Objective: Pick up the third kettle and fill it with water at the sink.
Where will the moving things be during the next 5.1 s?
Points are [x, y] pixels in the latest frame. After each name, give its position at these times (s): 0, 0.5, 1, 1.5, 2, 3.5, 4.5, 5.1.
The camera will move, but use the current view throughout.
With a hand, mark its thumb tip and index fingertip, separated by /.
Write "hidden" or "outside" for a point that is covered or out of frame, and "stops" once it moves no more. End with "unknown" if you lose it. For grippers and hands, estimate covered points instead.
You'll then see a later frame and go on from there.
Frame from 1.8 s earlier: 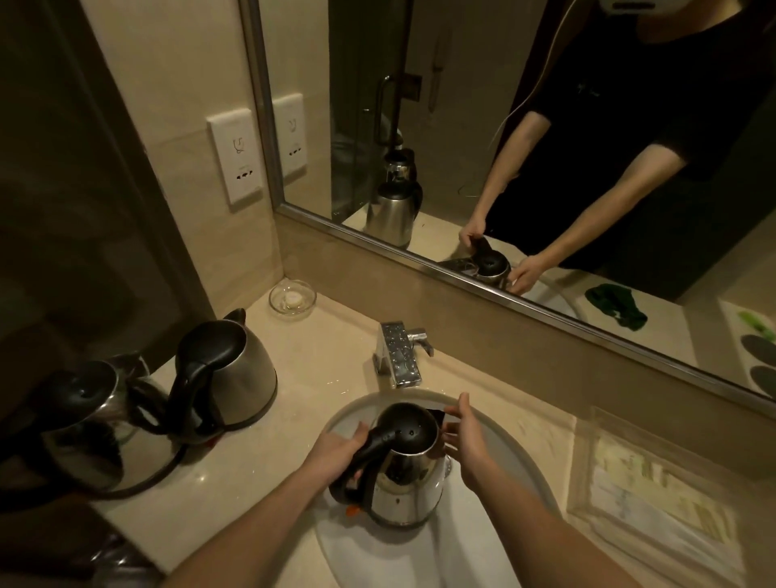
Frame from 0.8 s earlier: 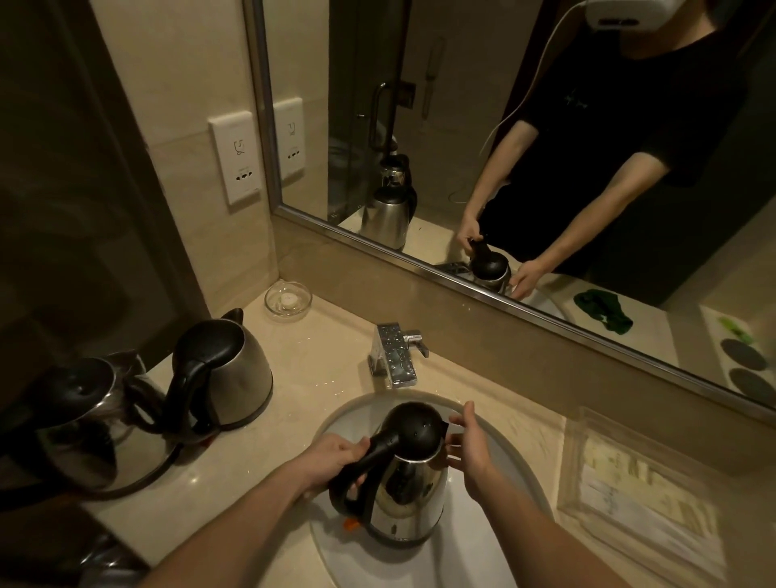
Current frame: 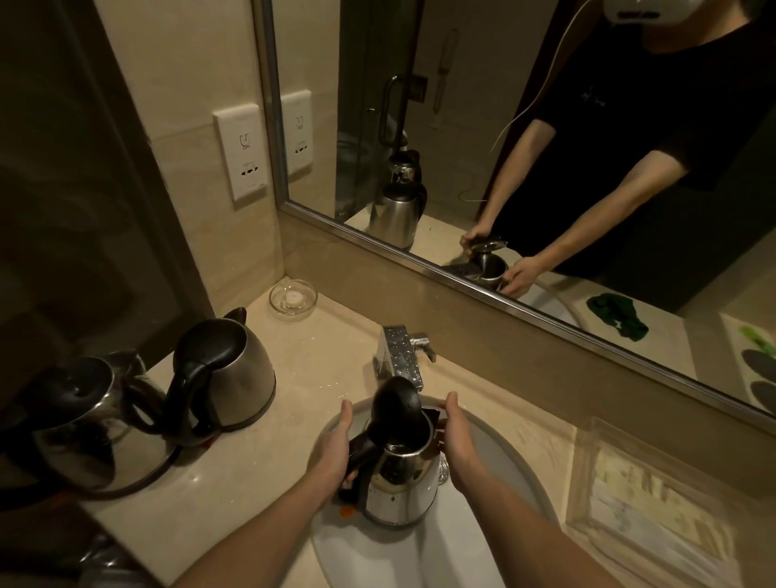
steel kettle with black lid and handle: [395, 462] [398, 435] [400, 427] stops
left hand: [346, 399]/[359, 434] [337, 386]/[362, 424] [339, 380]/[368, 416] [343, 381]/[373, 419] [347, 385]/[371, 410] [350, 386]/[374, 411] [349, 384]/[371, 427] [349, 384]/[371, 426]
right hand: [453, 394]/[426, 408] [439, 359]/[421, 359] [444, 351]/[421, 355] [446, 350]/[426, 353] [449, 351]/[427, 354] [442, 354]/[420, 360] stops

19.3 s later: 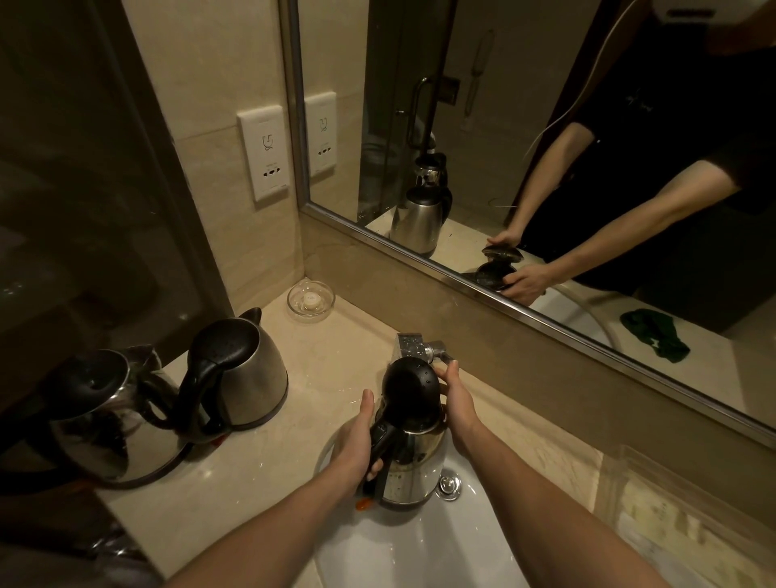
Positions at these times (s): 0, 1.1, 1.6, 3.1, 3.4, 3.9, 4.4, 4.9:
right hand: [453, 362]/[426, 368] [454, 361]/[427, 367] [454, 362]/[426, 366] [454, 361]/[431, 366] [454, 361]/[429, 367] [454, 361]/[431, 366] [455, 363]/[432, 366] [455, 359]/[450, 370]

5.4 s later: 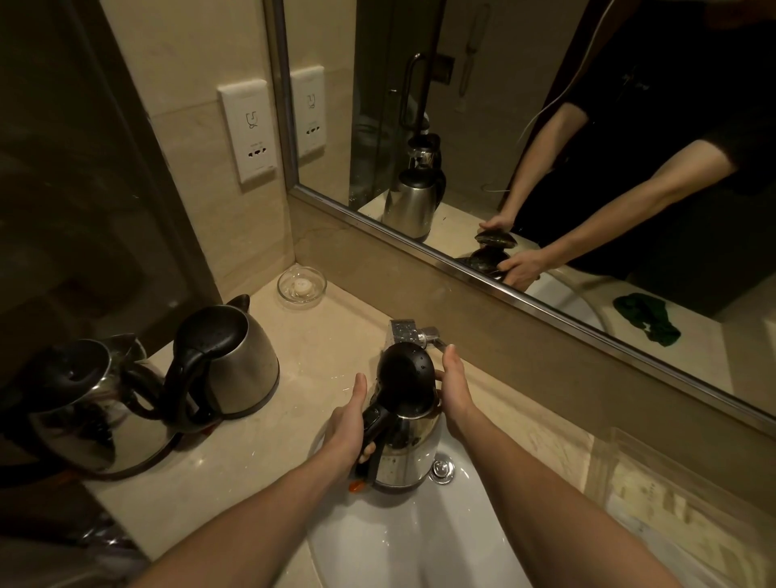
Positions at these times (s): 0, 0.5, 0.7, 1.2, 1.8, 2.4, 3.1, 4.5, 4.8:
steel kettle with black lid and handle: [401, 428] [400, 432] [399, 431] [402, 439] [402, 479] [353, 499] [221, 520] [191, 503] [191, 503]
left hand: [362, 376]/[381, 424] [361, 376]/[380, 422] [360, 375]/[380, 427] [365, 382]/[385, 408] [371, 408]/[375, 473] [291, 427]/[306, 501] [120, 482]/[151, 548] [280, 515]/[271, 488] [373, 579]/[353, 545]
right hand: [451, 342]/[448, 348] [453, 345]/[446, 351] [450, 343]/[444, 351] [458, 352]/[444, 360] [434, 395]/[434, 389] [393, 421]/[392, 392] [271, 414]/[271, 402] outside outside

